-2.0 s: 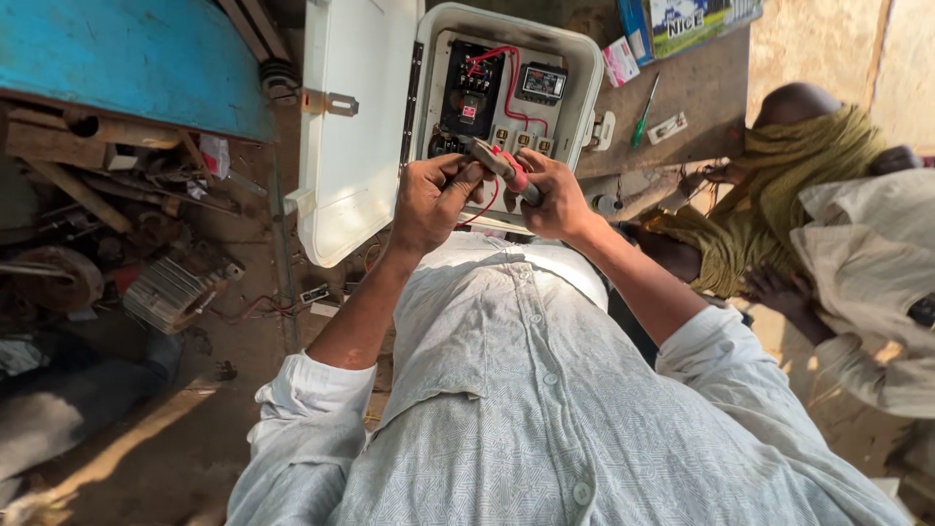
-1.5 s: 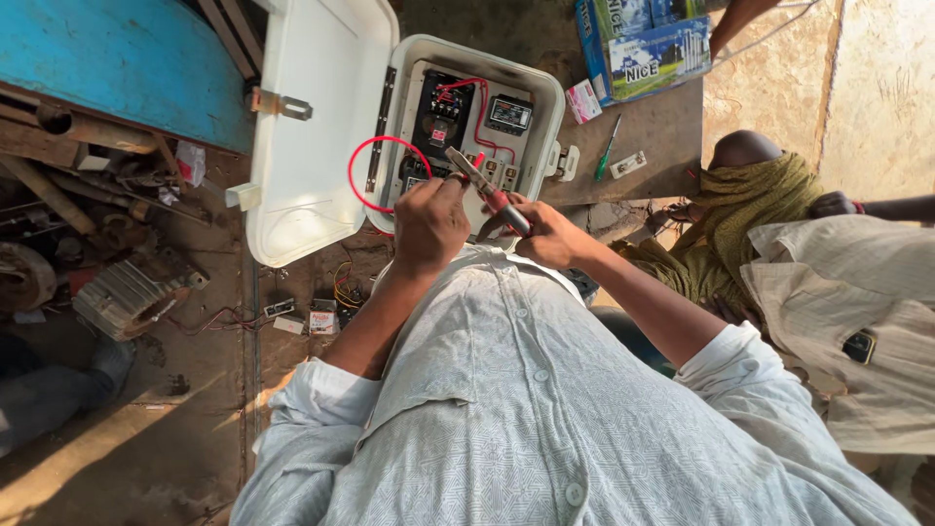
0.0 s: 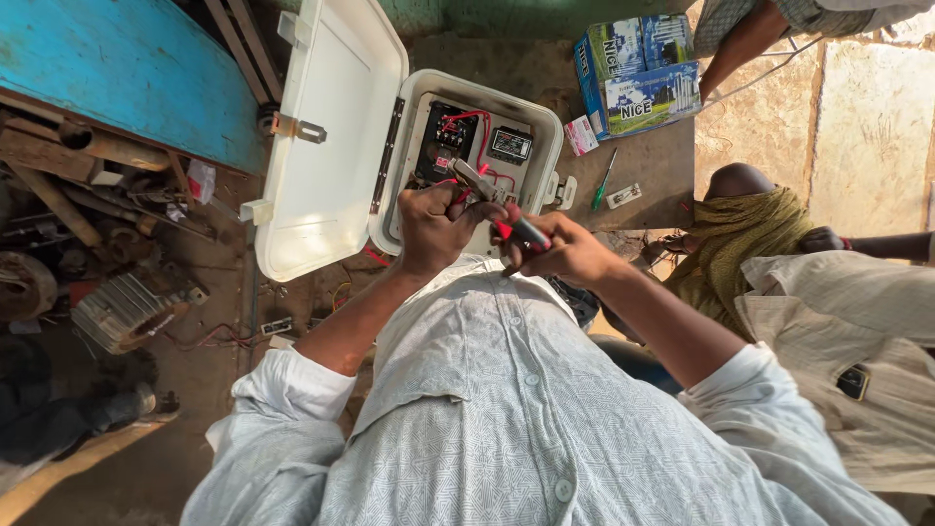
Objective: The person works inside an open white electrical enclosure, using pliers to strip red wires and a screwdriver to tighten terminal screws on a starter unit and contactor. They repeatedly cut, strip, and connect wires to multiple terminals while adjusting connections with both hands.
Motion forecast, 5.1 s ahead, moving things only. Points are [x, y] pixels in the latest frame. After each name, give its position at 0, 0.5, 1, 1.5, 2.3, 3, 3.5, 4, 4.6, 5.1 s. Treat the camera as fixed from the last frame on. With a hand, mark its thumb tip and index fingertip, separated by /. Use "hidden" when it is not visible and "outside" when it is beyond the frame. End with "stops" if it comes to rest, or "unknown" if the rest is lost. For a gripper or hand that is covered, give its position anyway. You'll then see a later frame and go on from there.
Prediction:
red and black handled pliers: [501, 207] [567, 180] [511, 202] [505, 198] [502, 188] [495, 198] [497, 195] [496, 203] [525, 176] [485, 200]
long red wire: [374, 256] [393, 164] [354, 160] [416, 182] [460, 241] [367, 198] [299, 167] [414, 168] [399, 174] [451, 247]
left hand: [488, 201]/[457, 210] [450, 188]/[457, 192] [468, 203]/[470, 206] [493, 218]/[482, 203] [481, 186]/[447, 195] [467, 194]/[471, 205] [453, 198]/[457, 193] [498, 205]/[445, 217] [435, 190]/[441, 194] [461, 197]/[466, 218]
right hand: [517, 271]/[504, 252] [563, 234]/[552, 209] [546, 258]/[525, 250] [536, 238]/[519, 229] [521, 256]/[499, 236] [516, 235]/[499, 235] [539, 253]/[531, 250] [537, 259]/[509, 245] [546, 234]/[519, 198] [490, 235]/[469, 212]

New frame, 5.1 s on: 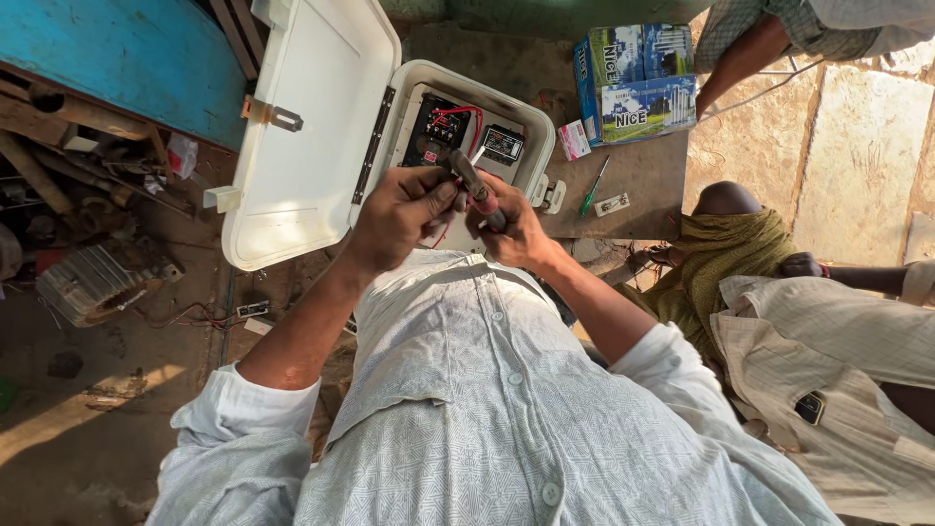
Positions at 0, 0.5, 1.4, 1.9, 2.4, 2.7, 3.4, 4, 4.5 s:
red and black handled pliers: [478, 190] [485, 194] [572, 150] [518, 144] [514, 205] [506, 207] [511, 192] [511, 203] [670, 141]
long red wire: [437, 238] [424, 212] [403, 166] [427, 167] [411, 163] [381, 145] [393, 160] [426, 161] [429, 186]
left hand: [450, 186]/[455, 208] [458, 192]/[462, 202] [453, 198]/[407, 228] [461, 200]/[468, 199] [461, 182]/[467, 180] [472, 188]/[471, 186] [476, 175]/[478, 178] [507, 207]/[471, 201] [479, 201]/[438, 228]
right hand: [480, 227]/[460, 202] [516, 245]/[497, 236] [531, 230]/[526, 199] [481, 206]/[482, 193] [509, 271]/[491, 224] [520, 275]/[493, 237] [530, 241]/[513, 229] [537, 265]/[524, 251] [606, 189]/[618, 155]

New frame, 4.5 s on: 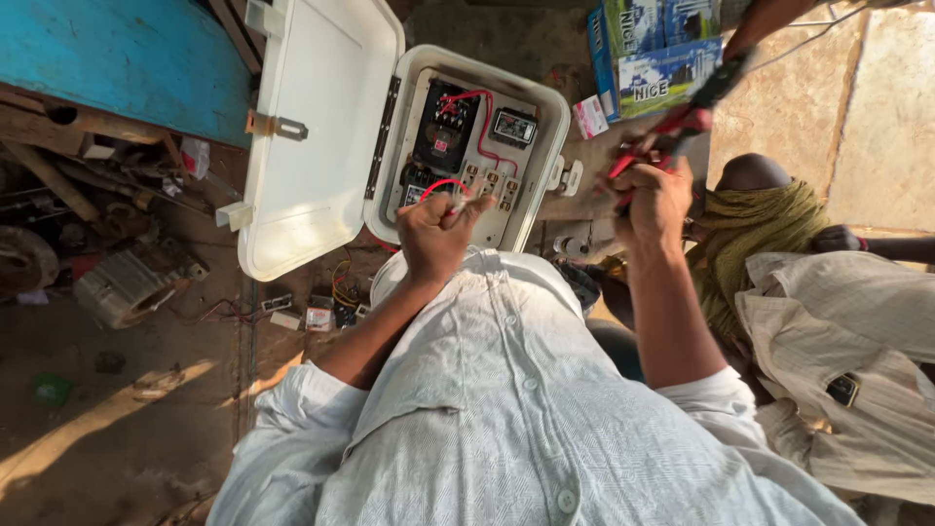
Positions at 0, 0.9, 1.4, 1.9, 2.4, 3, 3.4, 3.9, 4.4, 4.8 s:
red and black handled pliers: [682, 120] [553, 134] [560, 151] [602, 182] [602, 195] [602, 201] [588, 234] [586, 214] [588, 205] [585, 239]
long red wire: [438, 183] [432, 176] [424, 171] [434, 176] [438, 178] [439, 178] [398, 143] [406, 167] [405, 162] [382, 149]
left hand: [490, 194]/[449, 224] [493, 211]/[497, 210] [488, 202]/[493, 197] [497, 211]/[498, 208] [495, 221]/[496, 219] [491, 223]/[496, 221] [486, 212]/[487, 203] [482, 219]/[489, 210] [475, 219]/[481, 208] [466, 211]/[475, 204]
right hand: [618, 173]/[629, 137] [500, 195]/[504, 164] [526, 214]/[520, 184] [629, 215]/[600, 186] [631, 197]/[620, 194] [628, 202]/[623, 196] [647, 255]/[613, 240] [620, 241]/[617, 233] [633, 220]/[590, 200] [635, 270]/[605, 252]

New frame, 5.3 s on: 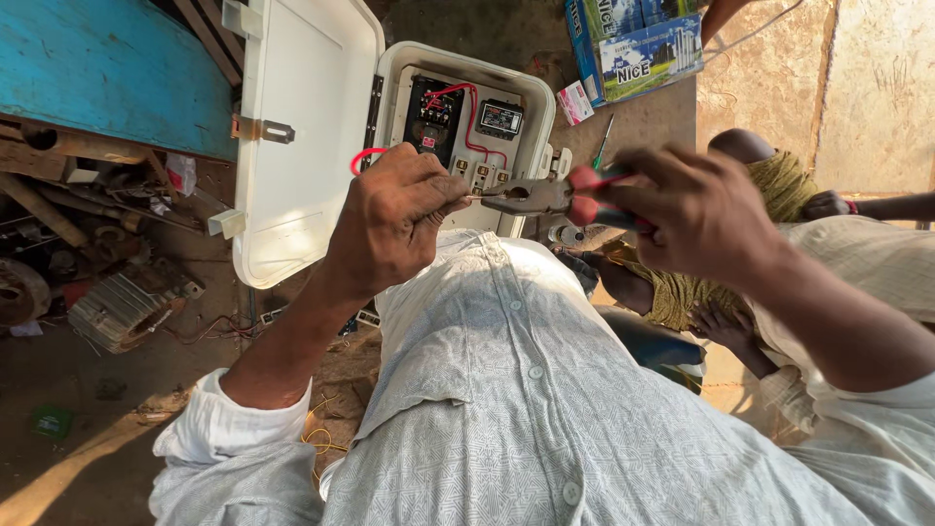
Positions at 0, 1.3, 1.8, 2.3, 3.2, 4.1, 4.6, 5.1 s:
red and black handled pliers: [577, 196] [584, 197] [550, 198] [535, 197] [538, 187] [557, 204] [543, 199] [538, 196]
long red wire: [364, 153] [360, 144] [361, 151] [363, 157] [356, 173] [387, 150] [371, 141] [384, 153]
left hand: [460, 199]/[469, 189] [458, 192]/[469, 184] [452, 183]/[468, 164] [456, 183]/[472, 158] [455, 179]/[479, 144] [474, 176]/[488, 160] [480, 181]/[487, 168] [483, 170]/[484, 160]
right hand: [629, 236]/[601, 216] [631, 246]/[609, 233] [590, 256]/[554, 217] [562, 258]/[534, 220] [571, 251]/[547, 201] [600, 270]/[547, 224] [581, 267]/[530, 212] [564, 262]/[525, 208]

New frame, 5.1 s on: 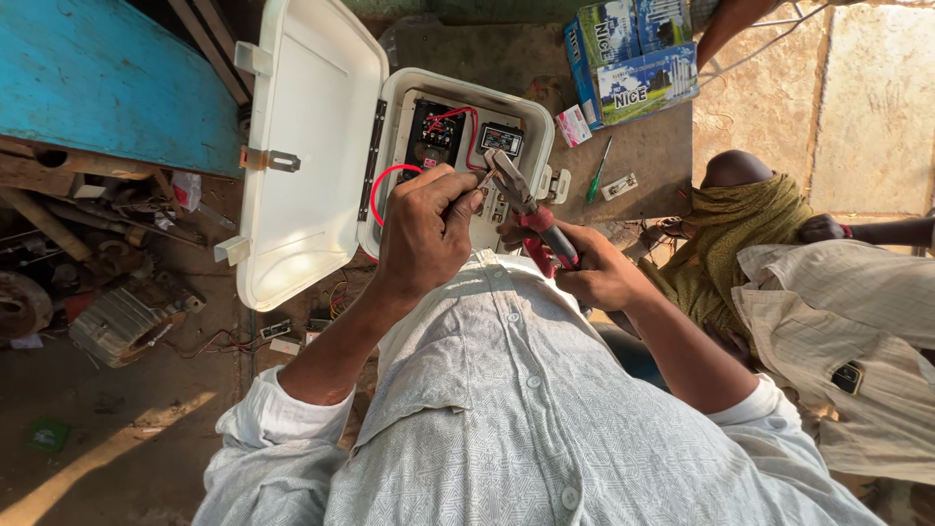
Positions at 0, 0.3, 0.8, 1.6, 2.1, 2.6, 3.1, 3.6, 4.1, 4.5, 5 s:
red and black handled pliers: [533, 213] [531, 208] [537, 212] [547, 215] [541, 221] [540, 221] [542, 216] [547, 223] [547, 198] [552, 225] [578, 187]
long red wire: [380, 175] [377, 181] [415, 182] [351, 154] [342, 155] [495, 190] [406, 188] [358, 170] [403, 210] [407, 212] [387, 185]
left hand: [476, 190]/[478, 181] [479, 190]/[478, 183] [482, 194]/[487, 204] [478, 197]/[478, 173] [475, 200]/[476, 178] [488, 183]/[496, 208] [498, 172]/[499, 192] [500, 182]/[507, 177] [499, 245]/[511, 234] [434, 270]/[438, 261] [437, 237]/[437, 229]
right hand: [560, 277]/[520, 225] [555, 266]/[527, 229] [547, 269]/[524, 221] [575, 285]/[535, 228] [569, 277]/[533, 241] [558, 271]/[527, 242] [558, 278]/[529, 245] [554, 283]/[529, 228] [518, 245]/[526, 232] [540, 249]/[548, 251] [568, 213]/[584, 198]

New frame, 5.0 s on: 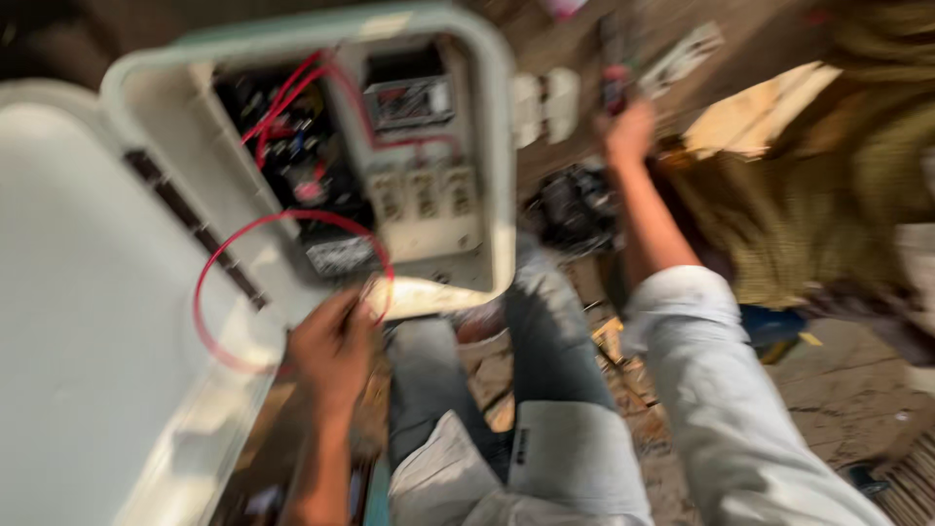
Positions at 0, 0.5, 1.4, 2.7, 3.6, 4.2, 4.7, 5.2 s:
red and black handled pliers: [614, 76] [570, 141] stops
long red wire: [222, 248] [233, 217] [239, 242] [365, 240] [308, 185] stops
green-handled screwdriver: [640, 51] [594, 81] [579, 116] [428, 186] [406, 195] [412, 191] stops
left hand: [365, 305]/[361, 286] [399, 231]/[410, 226] [386, 258]/[382, 236] [403, 179]/[408, 173] [416, 227]/[424, 206] [419, 231]/[425, 205] [417, 223]/[424, 203] [417, 220]/[421, 201]
right hand: [596, 116]/[623, 85] [622, 111]/[651, 103] [615, 156]/[619, 155] [439, 241]/[458, 232] [403, 254]/[435, 239] [405, 253]/[438, 238] [406, 258]/[438, 239] [410, 255]/[409, 239]

